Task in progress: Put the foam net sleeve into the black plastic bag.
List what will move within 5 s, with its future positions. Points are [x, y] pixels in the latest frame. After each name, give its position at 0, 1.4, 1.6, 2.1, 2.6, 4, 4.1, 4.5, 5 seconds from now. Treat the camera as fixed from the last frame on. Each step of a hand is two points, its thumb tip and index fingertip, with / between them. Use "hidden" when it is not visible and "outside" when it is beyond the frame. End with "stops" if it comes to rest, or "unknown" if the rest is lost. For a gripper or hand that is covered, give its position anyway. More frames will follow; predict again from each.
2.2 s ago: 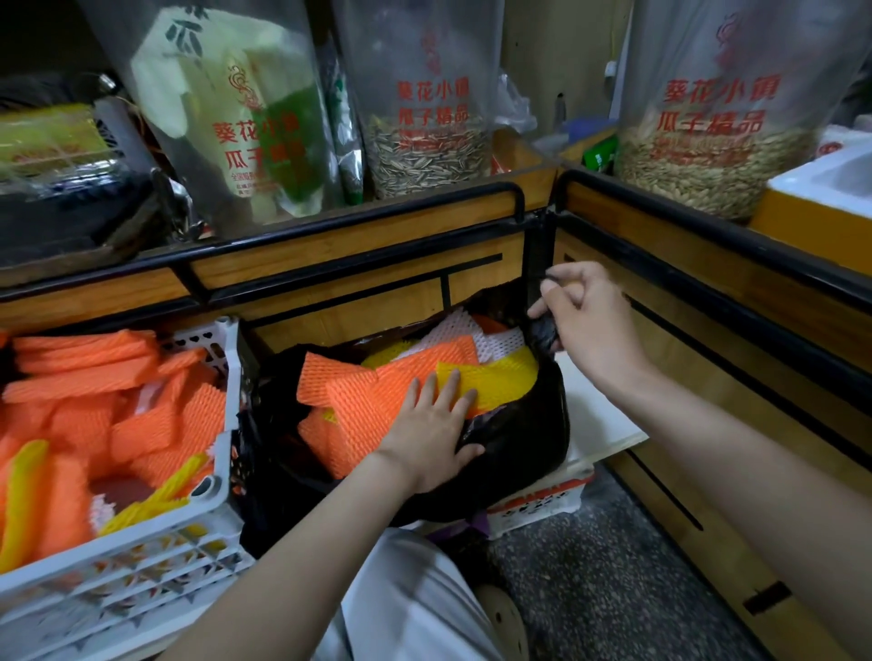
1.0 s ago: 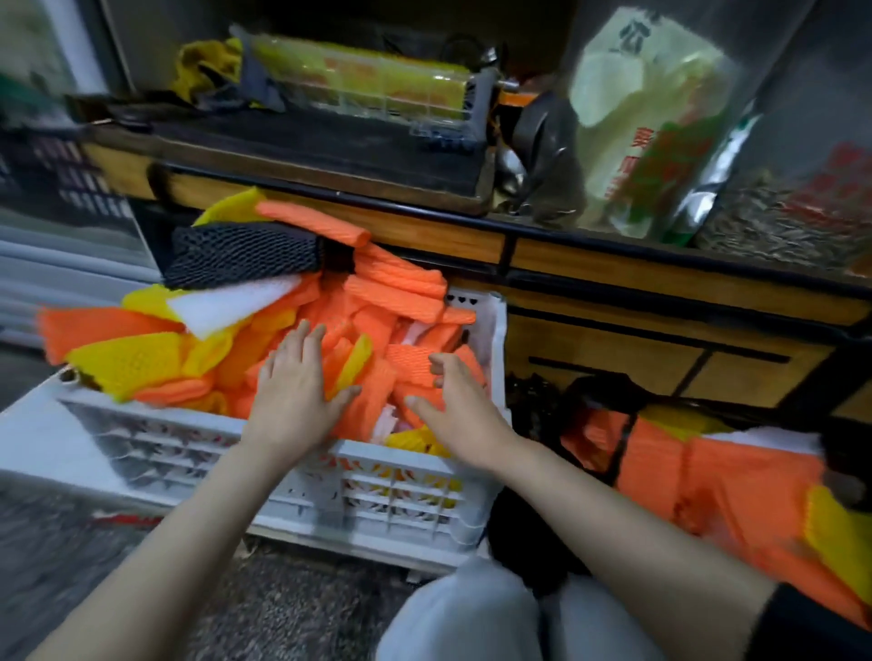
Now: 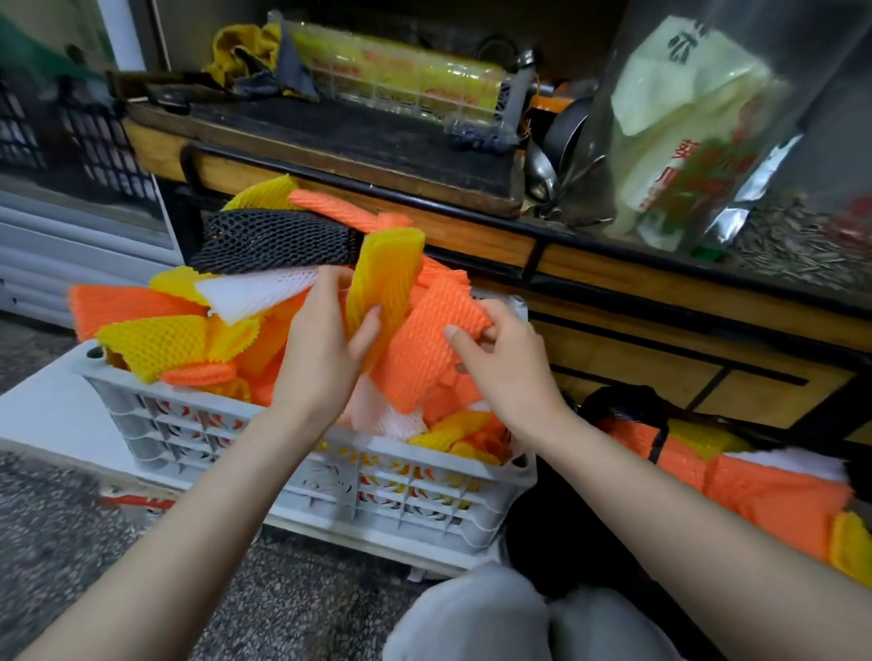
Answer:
black plastic bag: [681, 525] [681, 525] [681, 525] [681, 525] [668, 536] [660, 519] [660, 522] [662, 507] [663, 507]
yellow foam net sleeve: [383, 286] [820, 387] [827, 415] outside [807, 485] [653, 436] [650, 439] [649, 416] [666, 407]
orange foam net sleeves: [429, 338] [803, 304] [823, 345] outside [773, 418] [630, 395] [628, 398] [661, 380] [677, 377]
left hand: [380, 304]/[365, 285] [794, 388]/[802, 382] [828, 415]/[806, 384] [825, 459]/[772, 406] [639, 392]/[638, 404] [611, 353]/[626, 365] [611, 354]/[626, 366] [613, 355]/[626, 369] [623, 360]/[645, 369]
right hand: [444, 321]/[446, 314] [791, 437]/[797, 395] [869, 457]/[835, 397] outside [829, 505]/[867, 428] [677, 424]/[668, 380] [678, 424]/[662, 385] [673, 406]/[657, 379] [669, 412]/[663, 374]

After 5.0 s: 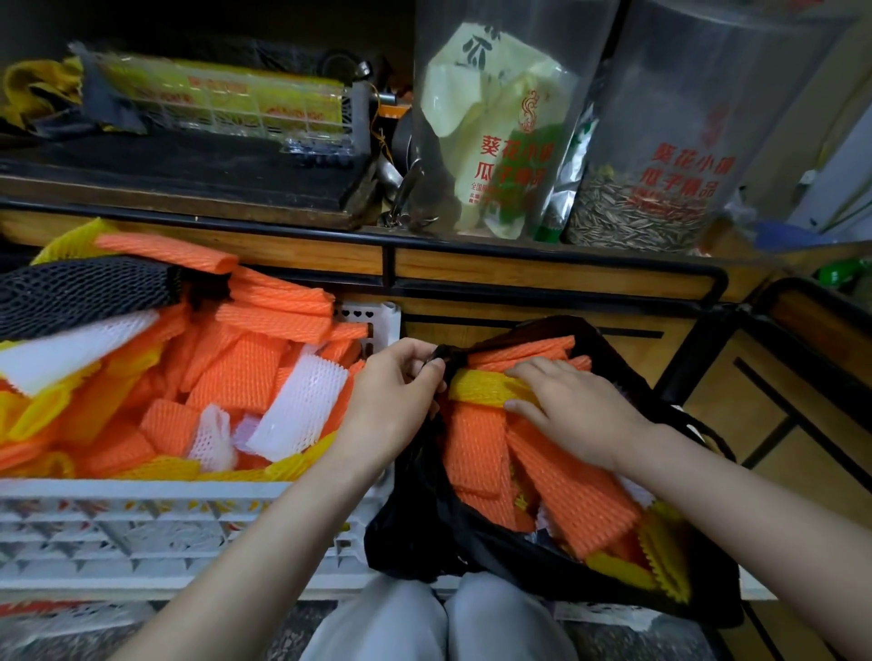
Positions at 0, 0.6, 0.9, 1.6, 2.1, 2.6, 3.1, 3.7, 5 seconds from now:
black plastic bag: [552, 477] [538, 463] [538, 463] [538, 463] [538, 463] [538, 463] [538, 463] [531, 480] [535, 468]
yellow foam net sleeve: [496, 390] [473, 375] [473, 375] [473, 375] [473, 375] [473, 375] [473, 375] [473, 375] hidden
bunch of orange foam net sleeves: [278, 305] [278, 305] [272, 306] [285, 317] [257, 280] [506, 300] [547, 394] [501, 415] [493, 394]
left hand: [438, 355]/[450, 361] [268, 393]/[259, 364] [262, 369]/[243, 335] [272, 361]/[262, 346] [280, 306]/[271, 289] [530, 315]/[514, 329] [528, 391]/[503, 307] [432, 364]/[420, 391] [446, 387]/[440, 374]
right hand: [500, 393]/[500, 357] [320, 337]/[323, 297] [292, 347]/[308, 281] [304, 331]/[309, 308] [266, 367]/[280, 306] [498, 291]/[504, 265] [551, 369]/[539, 333] [524, 399]/[508, 366] [512, 416]/[503, 349]

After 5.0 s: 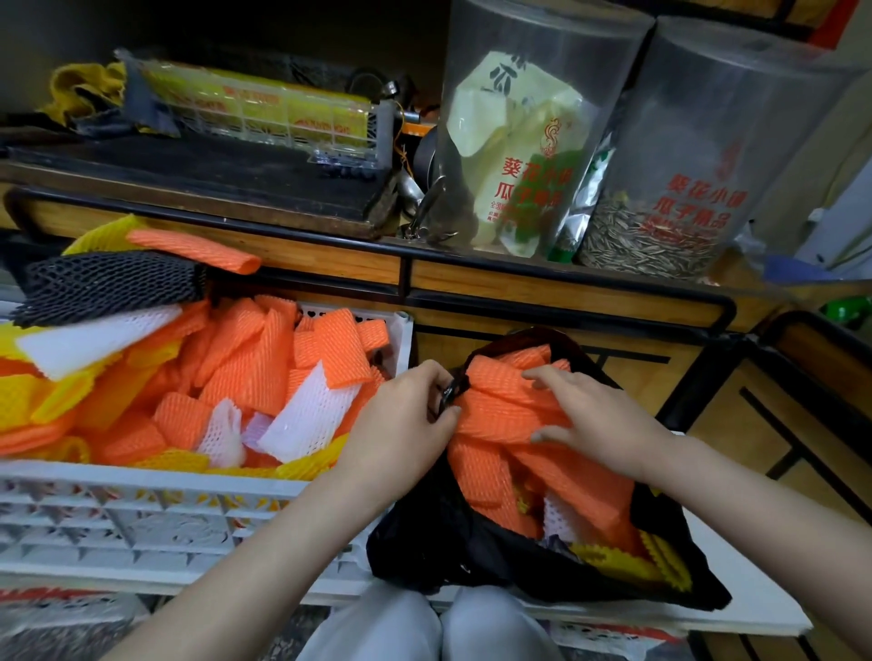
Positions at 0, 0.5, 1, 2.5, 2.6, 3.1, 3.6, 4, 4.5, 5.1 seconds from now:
black plastic bag: [538, 484] [516, 469] [516, 469] [516, 469] [516, 469] [516, 469] [535, 499] [549, 495] [549, 481] [554, 480]
bunch of orange foam net sleeves: [504, 406] [543, 411] stops
black foam net sleeve: [112, 285] [112, 285] [112, 285] [333, 172] [394, 181] [652, 205] [753, 293] [653, 434] [665, 432] [663, 413]
white foam net sleeve: [95, 339] [95, 339] [95, 339] [304, 294] [352, 284] [587, 288] [683, 345] [582, 448] [600, 444] [602, 426]
long orange foam net sleeve: [195, 249] [195, 249] [191, 249] [326, 211] [380, 225] [599, 245] [695, 340] [616, 504] [680, 511] [675, 489]
left hand: [461, 396]/[455, 382] [269, 393]/[273, 355] [183, 330]/[140, 262] [347, 200]/[302, 220] [407, 243]/[347, 235] [615, 257]/[577, 227] [668, 370]/[705, 300] [609, 473]/[662, 450] [688, 520]/[691, 469] [695, 495]/[680, 452]
right hand: [522, 429]/[515, 363] [370, 340]/[364, 316] [237, 290]/[238, 234] [336, 321]/[326, 245] [381, 339]/[378, 259] [588, 467]/[626, 405] [774, 398]/[764, 402] [835, 390]/[809, 395] [834, 406]/[820, 406] [834, 387]/[816, 389]

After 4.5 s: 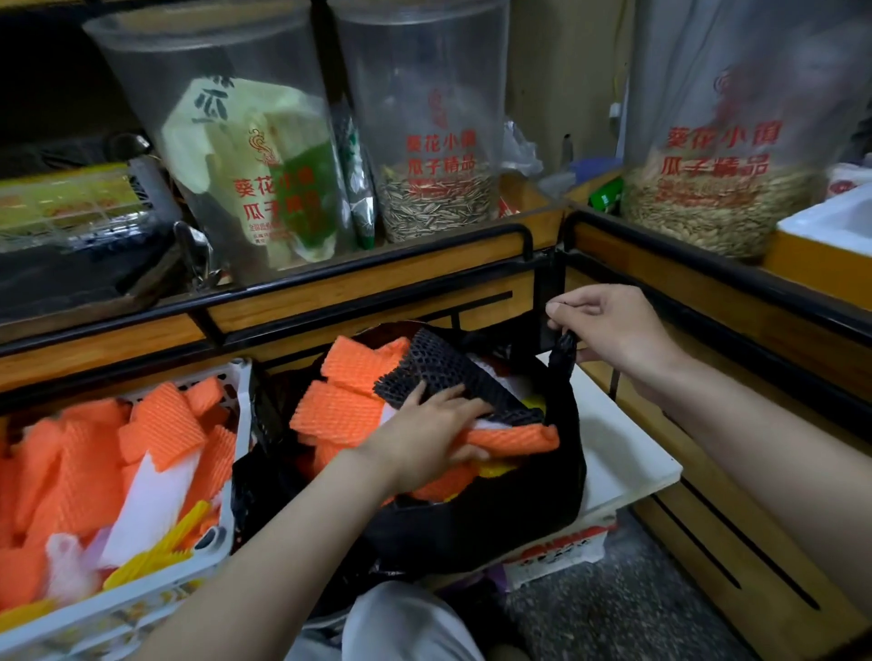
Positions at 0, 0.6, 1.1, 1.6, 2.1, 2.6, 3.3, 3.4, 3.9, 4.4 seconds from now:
black plastic bag: [416, 457] [420, 453] [422, 453] [426, 452] [439, 442] stops
black foam net sleeve: [450, 379] [455, 359] [471, 360] [472, 352] hidden hidden hidden hidden hidden hidden
white foam net sleeve: [395, 416] [404, 396] [420, 396] [420, 377] [450, 409] stops
long orange foam net sleeve: [497, 439] [501, 418] [513, 421] [518, 419] [498, 436] stops
orange foam net sleeve: [89, 473] [89, 473] [89, 473] [89, 473] [89, 473] [89, 473] [56, 444] [34, 445] [21, 443] [6, 445]
orange foam net sleeve: [169, 425] [169, 425] [169, 425] [169, 425] [169, 425] [169, 425] [153, 417] [142, 396] [76, 441] [62, 436]
left hand: [487, 448]/[490, 399] [497, 421]/[491, 385] [514, 409]/[501, 380] [515, 406]/[492, 379] [345, 439]/[344, 422] [56, 534]/[55, 513] [59, 465]/[49, 459] [48, 462]/[32, 460] [54, 458]/[57, 452] [63, 456]/[29, 455]
right hand: [549, 300]/[540, 305] [534, 287]/[526, 293] [533, 284]/[524, 289] [531, 293]/[525, 294] [380, 349]/[376, 326] [164, 445]/[154, 421] [162, 423]/[173, 398] [156, 405]/[164, 381] [84, 467]/[82, 457] [160, 486]/[194, 417]

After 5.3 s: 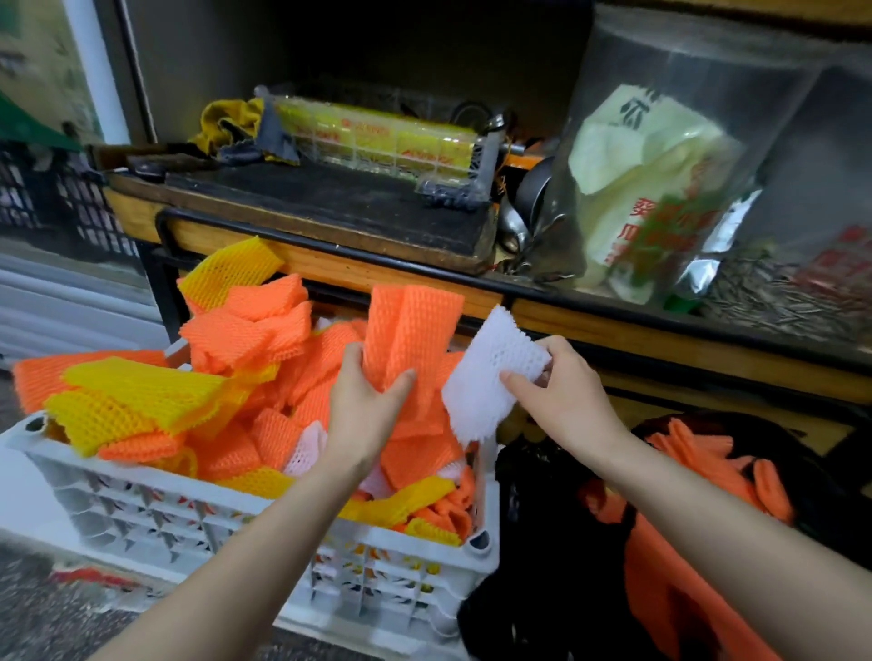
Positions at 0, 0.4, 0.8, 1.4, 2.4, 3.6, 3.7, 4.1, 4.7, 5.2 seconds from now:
orange foam net sleeve: [384, 338] [607, 332] outside outside [613, 505] hidden hidden hidden hidden hidden
orange foam net sleeve: [421, 349] [642, 341] outside outside [636, 523] hidden hidden hidden hidden hidden
white foam net sleeve: [490, 373] [703, 356] outside outside [631, 437] [645, 438] stops
orange foam net sleeve: hidden [397, 417] [397, 417] [397, 417] [397, 417] [397, 417] [397, 417] [397, 417] [388, 367] [360, 349]
orange foam net sleeve: [428, 373] [428, 373] [428, 373] [428, 373] [428, 373] [428, 373] [428, 373] [428, 373] [432, 373] [426, 339]
left hand: [410, 369]/[390, 349] [624, 385]/[618, 326] outside [693, 489]/[684, 408] [595, 411]/[603, 435] [486, 445]/[476, 441] [447, 426]/[440, 414] [406, 428]/[398, 391] [374, 381]/[372, 370] [354, 366]/[350, 360]
right hand: [502, 368]/[519, 360] [657, 364]/[667, 346] outside outside [597, 493]/[581, 447] [574, 407]/[564, 395] [527, 393]/[517, 377] [450, 384]/[432, 353] [444, 392]/[443, 364] [430, 360]/[431, 345]

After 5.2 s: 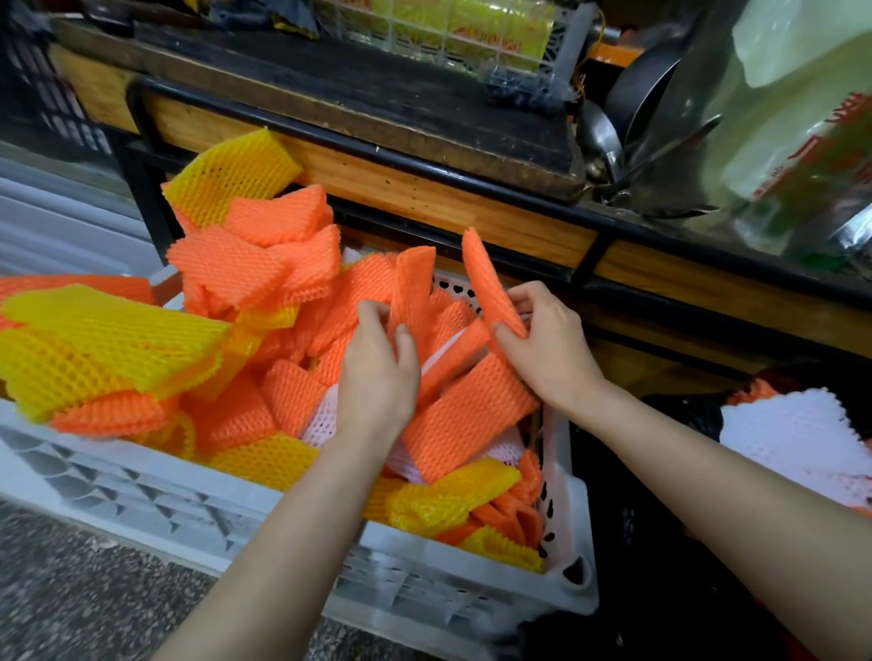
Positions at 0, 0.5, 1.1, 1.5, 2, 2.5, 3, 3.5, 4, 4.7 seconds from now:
black plastic bag: [722, 545] [722, 545] [722, 545] [722, 545] [722, 545] [722, 545] [722, 545] [722, 545] [722, 545] [740, 577]
orange foam net sleeve: [411, 297] [396, 299] [426, 329] [444, 296] [460, 225] hidden outside outside outside outside
orange foam net sleeve: [492, 286] [419, 277] [453, 319] [468, 288] [480, 224] [807, 163] outside outside outside outside
wide orange foam net sleeves: [466, 416] [466, 416] [446, 456] [450, 461] [499, 377] [726, 422] outside outside outside [866, 613]
left hand: [397, 317]/[391, 309] [434, 311]/[421, 318] [433, 348]/[420, 328] [448, 322]/[436, 299] [467, 269]/[448, 242] [776, 219]/[783, 230] outside outside outside outside
right hand: [496, 315]/[497, 295] [428, 355]/[425, 302] [455, 503]/[435, 396] [484, 524]/[474, 444] [590, 379]/[595, 368] outside outside outside outside outside

